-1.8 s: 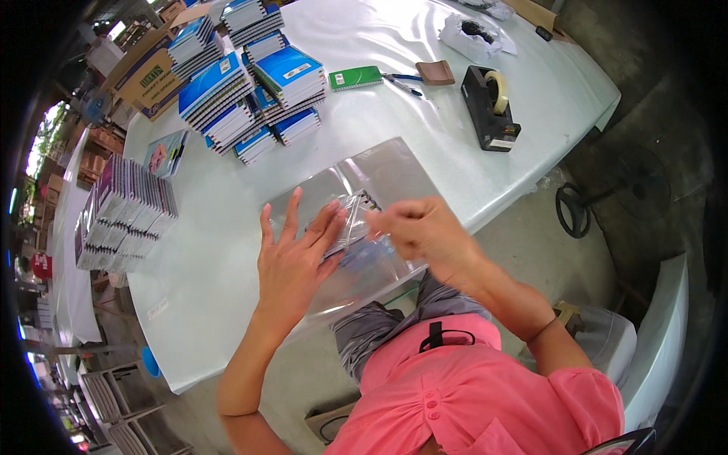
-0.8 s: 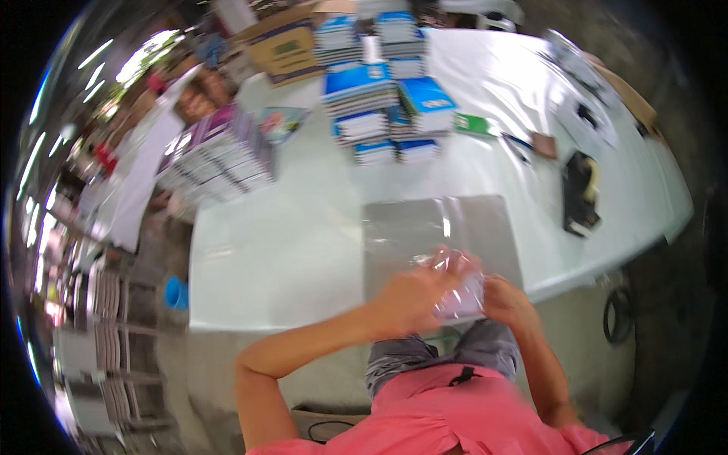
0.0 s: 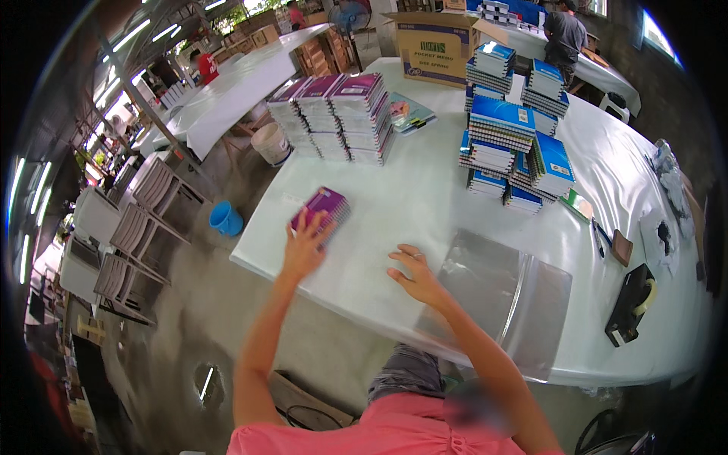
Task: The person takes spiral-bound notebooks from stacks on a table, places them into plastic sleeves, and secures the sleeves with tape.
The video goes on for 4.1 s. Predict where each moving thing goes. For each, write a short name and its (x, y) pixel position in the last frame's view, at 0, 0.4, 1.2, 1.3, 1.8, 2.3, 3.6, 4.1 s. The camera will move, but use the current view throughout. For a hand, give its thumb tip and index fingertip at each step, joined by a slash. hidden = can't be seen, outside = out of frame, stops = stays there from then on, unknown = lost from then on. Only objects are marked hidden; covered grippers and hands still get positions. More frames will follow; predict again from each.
plastic-wrapped pack of purple spiral notebooks: (320, 213) (294, 174) (299, 165) stops
bundle of blue spiral notebooks: (502, 118) (502, 118) (502, 118) (502, 118) (503, 116) (508, 111) (502, 316) (508, 302)
left hand: (321, 248)/(334, 223) (295, 199)/(307, 173) (422, 206)/(402, 171) (455, 194)/(435, 169) (487, 108)/(474, 118) (490, 109)/(476, 109) (478, 337)/(488, 279) (486, 308)/(488, 263)
right hand: (390, 272)/(392, 256) (403, 291)/(398, 278) (451, 258)/(446, 253) (503, 231)/(495, 232) (520, 102)/(526, 129) (521, 98)/(534, 114) (491, 340)/(521, 295) (507, 316)/(531, 277)

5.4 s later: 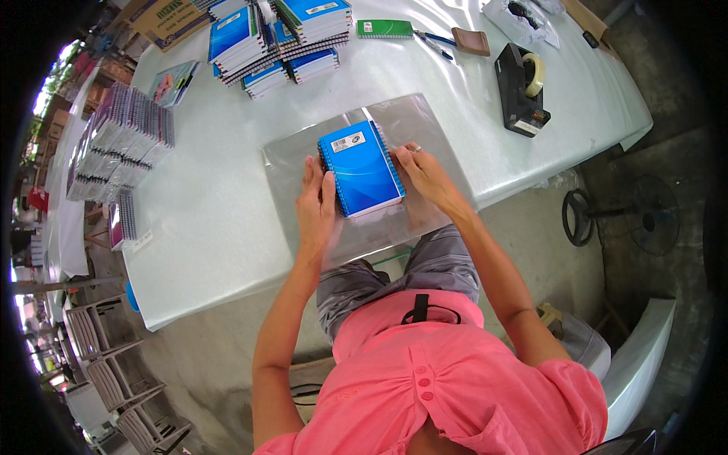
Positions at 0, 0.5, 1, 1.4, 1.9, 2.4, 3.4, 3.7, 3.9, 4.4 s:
clear plastic wrapping sheet: (366, 182) (364, 178) (363, 177) (362, 175) (363, 174) (354, 174) (361, 174) (359, 172) (355, 171) (349, 178)
left hand: (329, 173)/(318, 157) (309, 171)/(307, 155) (317, 180)/(312, 155) (320, 182)/(302, 156) (319, 182)/(300, 156) (362, 164)/(324, 138) (374, 182)/(319, 136) (372, 180)/(312, 137) (371, 181)/(310, 138) (362, 184)/(309, 144)
right hand: (396, 150)/(386, 156) (440, 164)/(455, 166) (450, 169)/(465, 156) (454, 164)/(459, 159) (422, 171)/(427, 163) (361, 225)/(367, 202) (408, 121)/(381, 110) (337, 107)/(337, 106) (340, 78)/(337, 75) (383, 172)/(364, 166)

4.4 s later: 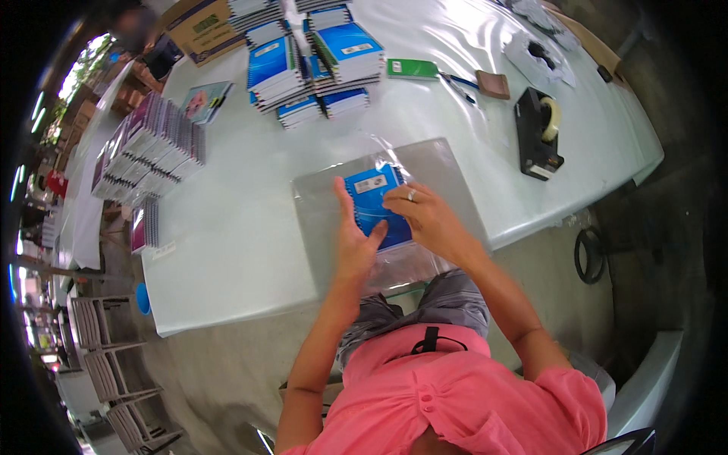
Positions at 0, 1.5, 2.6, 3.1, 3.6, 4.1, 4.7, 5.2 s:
bundle of blue spiral notebooks: (378, 208) (379, 201) (384, 204) (380, 201) (379, 210) (387, 206) (394, 210) (392, 214)
clear plastic wrapping sheet: (373, 216) (373, 206) (382, 211) (380, 210) (373, 219) (382, 212) (393, 214) (393, 217)
left hand: (386, 224)/(338, 180) (370, 273)/(351, 234) (356, 203)/(336, 189) (373, 207)/(356, 194) (340, 226)/(315, 178) (354, 180)/(390, 154) (373, 204)/(402, 201) (376, 199)/(399, 189)
right hand: (405, 214)/(389, 207) (359, 235)/(372, 229) (379, 234)/(384, 235) (376, 234)/(387, 234) (376, 231)/(388, 232) (388, 229)/(396, 230) (444, 219)/(417, 212) (425, 235)/(390, 224)

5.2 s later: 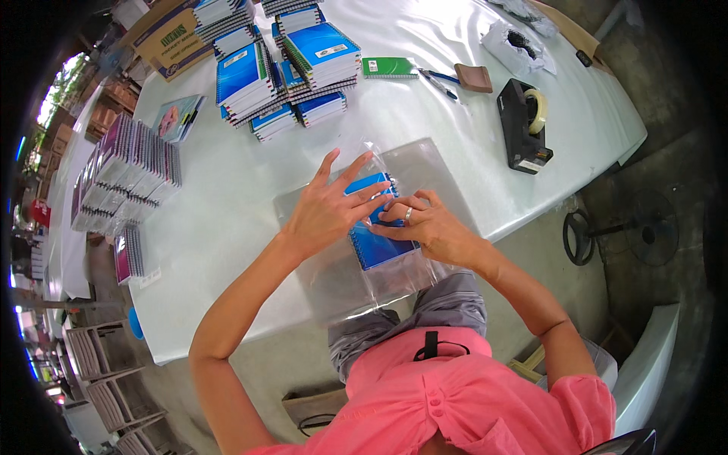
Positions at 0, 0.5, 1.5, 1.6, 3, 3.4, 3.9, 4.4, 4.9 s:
bundle of blue spiral notebooks: (380, 222) (376, 220) (370, 220) (374, 218) (377, 221) (380, 217) (371, 219) (375, 237) (384, 239)
left hand: (361, 209)/(385, 197) (359, 210)/(383, 189) (353, 208)/(405, 145) (354, 209)/(409, 145) (366, 215)/(395, 143) (373, 206)/(361, 135) (344, 217)/(329, 198) (366, 268)/(304, 191) (339, 265)/(334, 199)
right hand: (416, 241)/(379, 234) (413, 239)/(373, 230) (538, 134)/(537, 140) (536, 135)/(535, 142) (384, 227)/(399, 205) (380, 225)/(407, 203) (377, 226)/(383, 192) (416, 239)/(406, 171) (419, 238)/(421, 224)

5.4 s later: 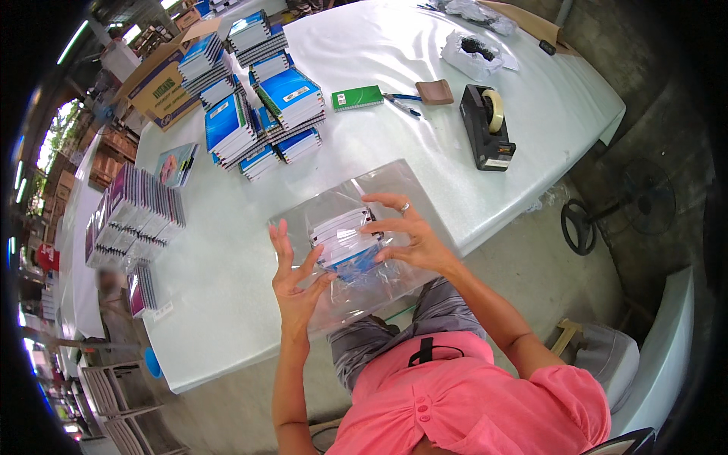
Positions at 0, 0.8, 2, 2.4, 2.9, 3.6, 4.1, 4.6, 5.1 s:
bundle of blue spiral notebooks: (347, 243) (350, 246) (352, 246) (352, 247) (352, 247) (359, 247) (362, 247) (357, 249) (354, 245)
clear plastic wrapping sheet: (347, 243) (350, 246) (350, 240) (350, 243) (352, 245) (360, 247) (362, 247) (357, 249) (354, 245)
left hand: (338, 278)/(319, 247) (345, 270)/(336, 239) (335, 235)/(341, 220) (343, 244)/(349, 219) (338, 281)/(347, 227) (336, 269)/(341, 231) (340, 269)/(347, 228) (342, 272)/(348, 232) (356, 241)/(353, 205)
right hand: (376, 264)/(364, 234) (368, 284)/(360, 244) (357, 229)/(345, 215) (354, 234)/(344, 224) (373, 255)/(347, 239) (498, 132)/(500, 141) (512, 167)/(518, 169) (363, 261)/(365, 277) (367, 258)/(382, 268)

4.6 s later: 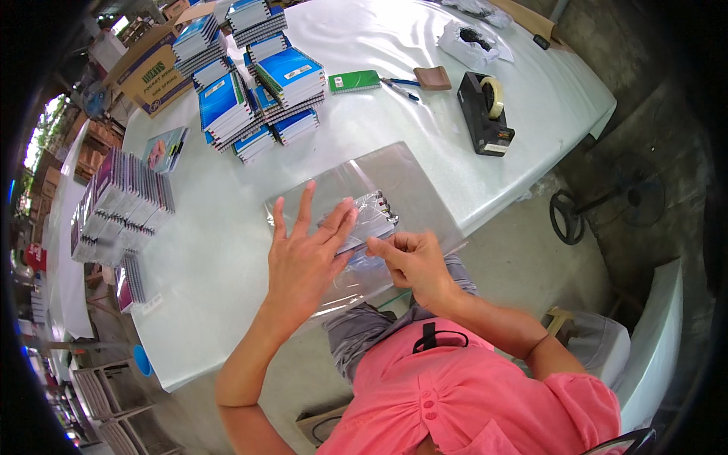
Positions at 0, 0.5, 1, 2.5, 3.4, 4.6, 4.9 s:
bundle of blue spiral notebooks: (362, 229) (357, 226) (349, 212) (348, 230) stops
clear plastic wrapping sheet: (362, 229) (357, 226) (349, 212) (348, 230) stops
left hand: (346, 254)/(354, 211) (360, 221)/(356, 186) (268, 163)/(251, 147) (323, 269)/(305, 240) (335, 257)/(322, 233) (341, 255)/(338, 226) (344, 257)/(338, 228)
right hand: (370, 241)/(370, 258) (370, 240)/(386, 249) (353, 241)/(342, 229) (383, 240)/(368, 214) (401, 232)/(391, 200) (346, 197)/(326, 194) (397, 188)/(380, 171)

